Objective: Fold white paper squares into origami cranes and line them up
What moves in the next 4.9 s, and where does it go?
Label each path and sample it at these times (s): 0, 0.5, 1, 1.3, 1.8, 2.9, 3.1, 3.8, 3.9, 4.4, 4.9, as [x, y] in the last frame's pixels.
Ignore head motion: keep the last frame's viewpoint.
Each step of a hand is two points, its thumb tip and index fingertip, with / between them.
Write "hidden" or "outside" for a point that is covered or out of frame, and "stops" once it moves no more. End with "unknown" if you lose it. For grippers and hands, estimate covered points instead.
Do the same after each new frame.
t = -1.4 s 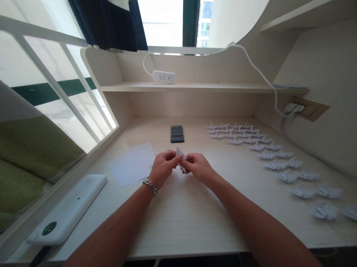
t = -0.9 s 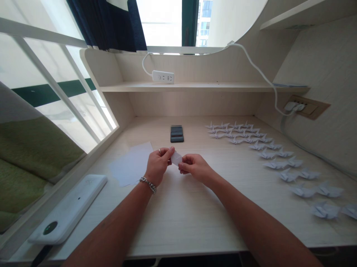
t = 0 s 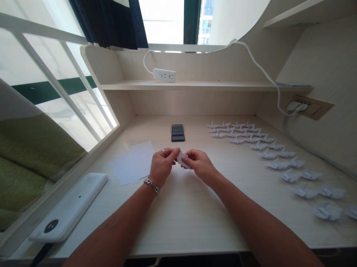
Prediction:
partly folded white origami paper: [182, 159] [184, 157] [184, 156] [183, 156] [184, 156] [188, 154] [189, 154] [189, 157] [188, 157] [186, 156] [184, 157]
left hand: [181, 149]/[180, 155] [182, 153]/[182, 149] [180, 150]/[182, 150] [181, 152]/[177, 150] [185, 156]/[179, 154] [188, 159]/[181, 156] [189, 161]/[182, 158] [187, 155]/[185, 159] [186, 155]/[184, 158] [187, 157]/[184, 161] [188, 157]/[183, 164]
right hand: [180, 158]/[184, 160] [185, 155]/[183, 155] [185, 154]/[183, 154] [184, 154]/[182, 153] [186, 154]/[187, 150] [187, 149]/[185, 153] [186, 152]/[186, 153] [184, 156]/[185, 153] [183, 156]/[186, 152] [186, 155]/[188, 160] [186, 153]/[187, 159]

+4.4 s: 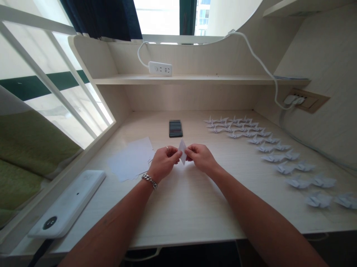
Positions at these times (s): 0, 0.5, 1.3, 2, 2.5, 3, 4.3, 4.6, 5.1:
left hand: [184, 153]/[181, 157] [185, 152]/[180, 160] [181, 148]/[178, 151] [183, 153]/[179, 151] [181, 151]/[177, 147] [180, 151]/[177, 147] [180, 151]/[177, 148] [181, 153]/[179, 150] [184, 154]/[180, 153]
right hand: [183, 150]/[185, 155] [183, 148]/[184, 154] [180, 154]/[184, 157] [182, 154]/[181, 156] [183, 152]/[181, 148] [182, 151]/[180, 147] [183, 151]/[180, 148] [184, 151]/[180, 150] [180, 153]/[180, 153]

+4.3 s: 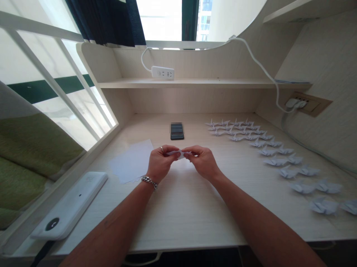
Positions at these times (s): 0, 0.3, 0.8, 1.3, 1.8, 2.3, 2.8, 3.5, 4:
left hand: [182, 153]/[179, 150] [183, 155]/[180, 152] [185, 157]/[182, 155] [184, 156]/[181, 155] [184, 156]/[181, 155] [184, 157]/[182, 155] [183, 158]/[183, 157] [185, 155]/[183, 154] [184, 155]/[180, 152]

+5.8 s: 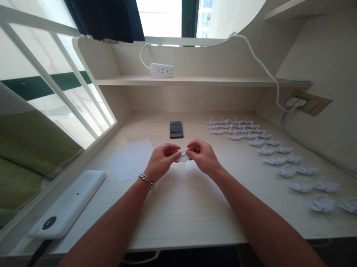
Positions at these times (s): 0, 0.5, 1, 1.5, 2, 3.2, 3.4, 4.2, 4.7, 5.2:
partly folded white origami paper: [183, 156] [178, 150] [183, 152] [182, 155] stops
right hand: [186, 152]/[187, 148] [188, 150]/[183, 147] [181, 151]/[179, 150] [183, 154]/[182, 154] [182, 155]/[181, 153] [182, 155]/[181, 154] [183, 156]/[181, 155] [181, 155]/[183, 152] [183, 153]/[183, 152] [185, 151]/[183, 146]

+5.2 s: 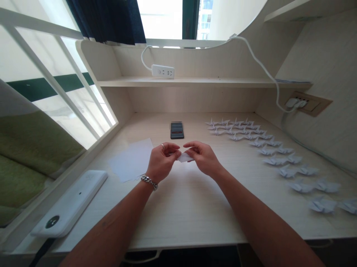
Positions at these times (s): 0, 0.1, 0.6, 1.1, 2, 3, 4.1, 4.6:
right hand: [186, 151]/[183, 147] [187, 149]/[184, 146] [185, 154]/[184, 159] [183, 155]/[183, 160] [184, 155]/[184, 158] [182, 154]/[182, 156] [183, 151]/[182, 149] [182, 155]/[182, 155]

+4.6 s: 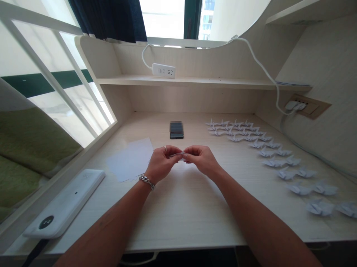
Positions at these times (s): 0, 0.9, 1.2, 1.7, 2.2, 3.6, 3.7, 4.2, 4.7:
right hand: [182, 156]/[182, 155] [184, 156]/[182, 153] [184, 157]/[184, 154] [184, 155]/[184, 155] [183, 156]/[184, 155] [186, 156]/[188, 151] [186, 157]/[188, 151] [186, 155]/[188, 151] [191, 149]/[189, 146]

